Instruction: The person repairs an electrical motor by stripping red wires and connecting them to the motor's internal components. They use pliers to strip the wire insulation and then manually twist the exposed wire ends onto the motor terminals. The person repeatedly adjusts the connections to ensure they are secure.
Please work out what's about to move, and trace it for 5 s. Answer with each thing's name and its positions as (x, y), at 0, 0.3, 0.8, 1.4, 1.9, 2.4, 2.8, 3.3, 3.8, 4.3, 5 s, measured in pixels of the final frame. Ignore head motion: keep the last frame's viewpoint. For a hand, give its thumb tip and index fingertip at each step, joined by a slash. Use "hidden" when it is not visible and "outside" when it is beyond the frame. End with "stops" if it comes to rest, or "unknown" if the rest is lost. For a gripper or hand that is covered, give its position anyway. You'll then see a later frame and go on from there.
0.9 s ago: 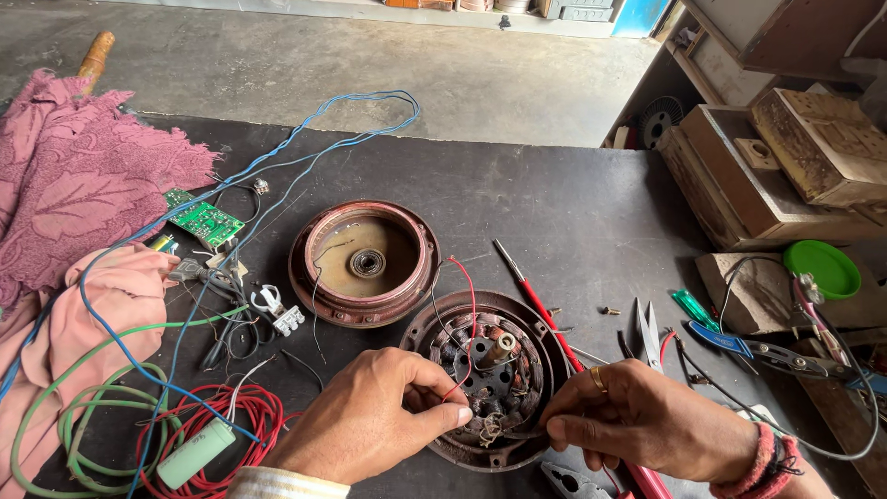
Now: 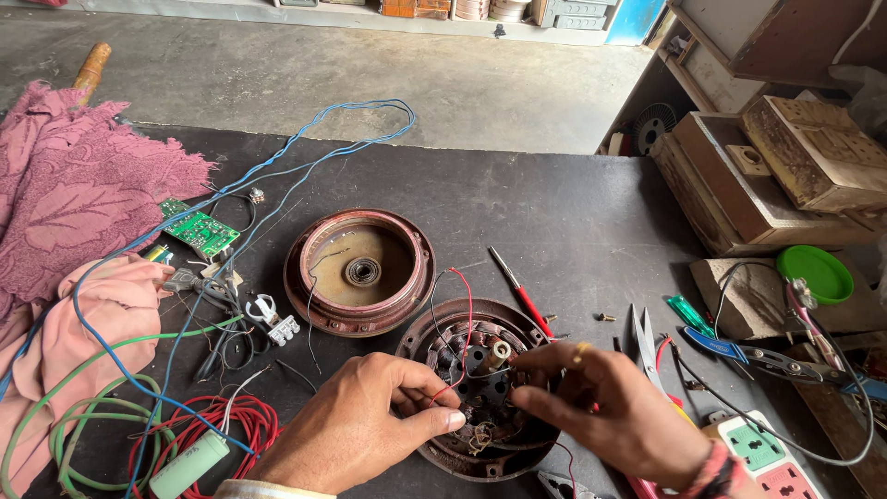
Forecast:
short red wire sleeve: (468, 330) (420, 340) (465, 350) (445, 342) (436, 351) (437, 358) (433, 354) (411, 327) (437, 383) (437, 374) (235, 316)
left hand: (457, 419)/(449, 404) (485, 417)/(433, 429) (500, 422)/(492, 399) (473, 393)/(458, 394) (465, 412)/(466, 397) (466, 410)/(467, 394) (468, 404)/(468, 384) (429, 347)/(441, 344) (477, 394)/(447, 395) (468, 380)/(451, 382) (239, 292)/(213, 284)
right hand: (525, 405)/(514, 377) (525, 408)/(511, 393) (515, 422)/(505, 405) (498, 428)/(497, 405) (496, 429)/(489, 400) (505, 422)/(492, 414) (501, 398)/(494, 399) (497, 430)/(489, 412) (497, 423)/(494, 408) (502, 425)/(496, 409) (498, 425)/(491, 415)

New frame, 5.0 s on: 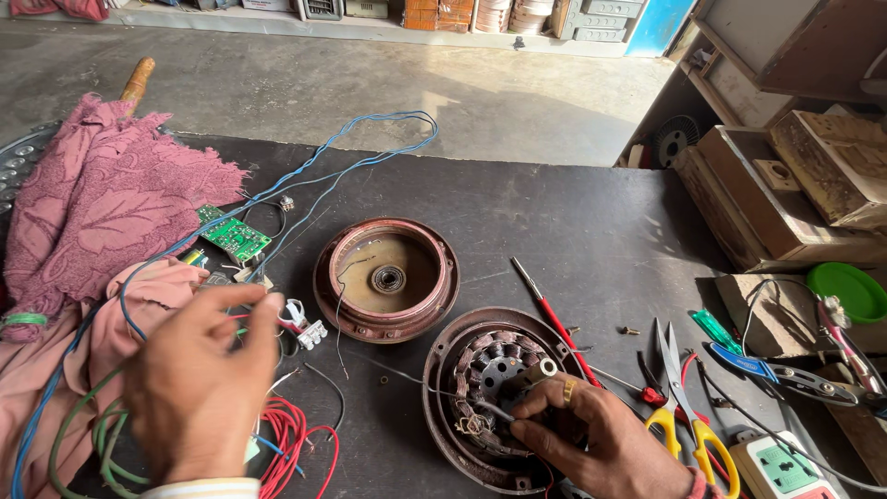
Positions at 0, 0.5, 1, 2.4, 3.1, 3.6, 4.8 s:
short red wire sleeve: (270, 320) (263, 336) (342, 324) (542, 357) (488, 359) (492, 363) hidden
left hand: (275, 298)/(250, 290) (252, 315)/(215, 321) (318, 296)/(320, 306) (583, 349)/(551, 361) (522, 357)/(513, 372) (523, 366)/(508, 398) (370, 355)/(343, 299)
right hand: (522, 435)/(515, 425) (525, 428)/(525, 422) (530, 409)/(535, 390) (613, 398)/(643, 306) (575, 381)/(570, 364) (553, 397)/(545, 337) (557, 406)/(542, 382)

